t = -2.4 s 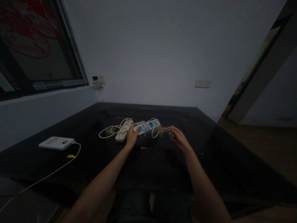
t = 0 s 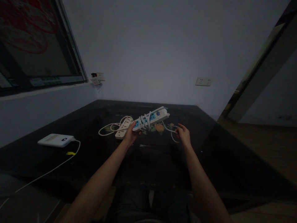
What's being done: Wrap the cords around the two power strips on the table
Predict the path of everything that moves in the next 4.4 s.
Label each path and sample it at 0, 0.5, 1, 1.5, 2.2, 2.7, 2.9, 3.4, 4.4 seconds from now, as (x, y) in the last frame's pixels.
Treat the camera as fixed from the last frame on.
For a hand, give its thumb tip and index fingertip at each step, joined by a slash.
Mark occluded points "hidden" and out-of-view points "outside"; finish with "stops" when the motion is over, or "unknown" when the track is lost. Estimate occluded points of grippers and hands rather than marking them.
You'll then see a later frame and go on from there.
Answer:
white power strip with blue sockets and cord: (150, 119) (146, 123) (159, 140) (154, 124) (151, 125) (157, 135) (159, 137) (154, 124) (157, 135)
left hand: (136, 122)/(140, 123) (139, 124)/(138, 125) (150, 134)/(147, 136) (141, 124)/(143, 126) (144, 127)/(143, 126) (149, 138)/(150, 131) (150, 138)/(151, 133) (142, 126)/(142, 124) (149, 136)/(150, 132)
right hand: (177, 127)/(177, 124) (178, 124)/(176, 121) (183, 123)/(182, 120) (172, 126)/(168, 130) (172, 126)/(172, 130) unknown

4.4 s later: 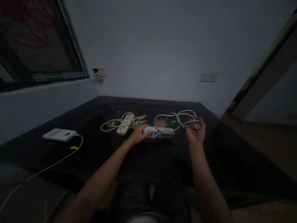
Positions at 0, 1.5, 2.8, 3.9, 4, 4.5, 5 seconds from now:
white power strip with blue sockets and cord: (158, 132) (149, 119) (149, 115) (154, 122) (154, 121) (152, 122) (155, 129)
left hand: (151, 133)/(151, 128) (143, 122)/(141, 120) (140, 119)/(140, 119) (146, 123)/(144, 121) (145, 123)/(144, 121) (144, 123)/(143, 121) (148, 126)/(147, 124)
right hand: (200, 118)/(199, 121) (189, 121)/(189, 123) (181, 119)/(181, 122) (178, 122)/(177, 127) (178, 122)/(177, 127) (179, 124)/(178, 129) (188, 122)/(186, 126)

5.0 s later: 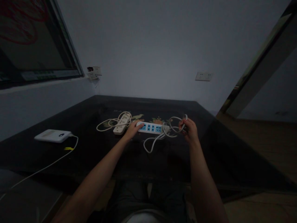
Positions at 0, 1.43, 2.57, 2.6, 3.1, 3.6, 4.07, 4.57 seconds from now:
white power strip with blue sockets and cord: (152, 128) (141, 114) (135, 110) (135, 110) (139, 112) (149, 115) (158, 123) (156, 122)
left hand: (144, 125)/(144, 123) (133, 118)/(134, 118) (129, 116)/(128, 118) (129, 116)/(129, 118) (131, 117)/(131, 118) (138, 119)/(139, 118) (146, 125)/(146, 122) (144, 123)/(144, 122)
right hand: (183, 120)/(182, 124) (167, 121)/(166, 127) (165, 140)/(162, 139) (164, 139)/(162, 138) (170, 122)/(170, 125) (163, 127)/(164, 126) (163, 133)/(163, 130) (163, 137)/(161, 136)

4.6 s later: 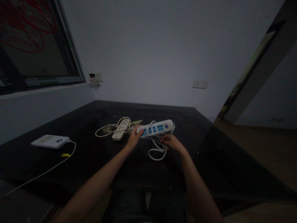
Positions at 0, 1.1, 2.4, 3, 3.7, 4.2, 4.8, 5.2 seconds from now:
white power strip with blue sockets and cord: (155, 128) (150, 124) (143, 118) (150, 125) (151, 126) (147, 124) (152, 126) (154, 128)
left hand: (143, 129)/(144, 128) (138, 125)/(139, 125) (130, 120)/(133, 123) (138, 126)/(140, 128) (141, 127)/(141, 128) (137, 125)/(137, 126) (142, 127)/(140, 126) (140, 127)/(140, 125)
right hand: (162, 143)/(160, 142) (175, 129)/(174, 125) (208, 129)/(215, 132) (169, 135)/(167, 132) (160, 141)/(158, 136) (156, 138)/(154, 136) (167, 128)/(166, 133) (177, 124)/(177, 132)

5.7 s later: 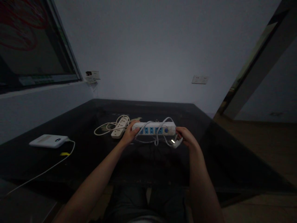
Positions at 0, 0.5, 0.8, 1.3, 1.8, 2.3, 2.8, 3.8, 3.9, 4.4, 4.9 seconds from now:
white power strip with blue sockets and cord: (154, 129) (150, 121) (148, 121) (147, 121) (145, 121) (144, 121) (136, 116) (147, 120) (147, 120) (148, 121) (149, 122)
left hand: (139, 127)/(140, 123) (137, 122)/(138, 122) (136, 122)/(137, 121) (135, 122)/(136, 123) (135, 122)/(135, 123) (133, 122)/(133, 123) (126, 119)/(126, 120) (136, 121)/(136, 121) (137, 121)/(135, 121) (138, 125)/(137, 123) (138, 124)/(137, 122)
right hand: (174, 127)/(178, 134) (171, 124)/(172, 127) (165, 128)/(167, 130) (155, 137)/(156, 135) (170, 163)/(166, 158) (182, 190)/(178, 185) (219, 190)/(216, 184) (157, 144)/(158, 136) (151, 150)/(151, 142) (145, 138)/(150, 134) (159, 134)/(170, 129)

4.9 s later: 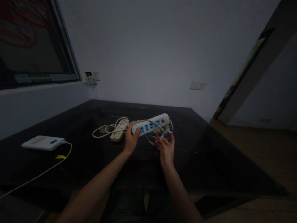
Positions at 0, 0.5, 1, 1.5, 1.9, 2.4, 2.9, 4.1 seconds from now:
white power strip with blue sockets and cord: (151, 125) (153, 127) (152, 126) (142, 120) (144, 123) (150, 124) (152, 126) (154, 137)
left hand: (139, 128)/(138, 125) (141, 129)/(140, 126) (140, 129)/(139, 126) (132, 123)/(130, 122) (134, 124)/(133, 125) (137, 125)/(137, 124) (139, 126)/(139, 124) (140, 129)/(142, 128)
right hand: (160, 138)/(171, 133) (165, 139)/(172, 133) (174, 136)/(175, 134) (172, 162)/(173, 161) (218, 171)/(217, 175) (172, 158)/(172, 151) unknown

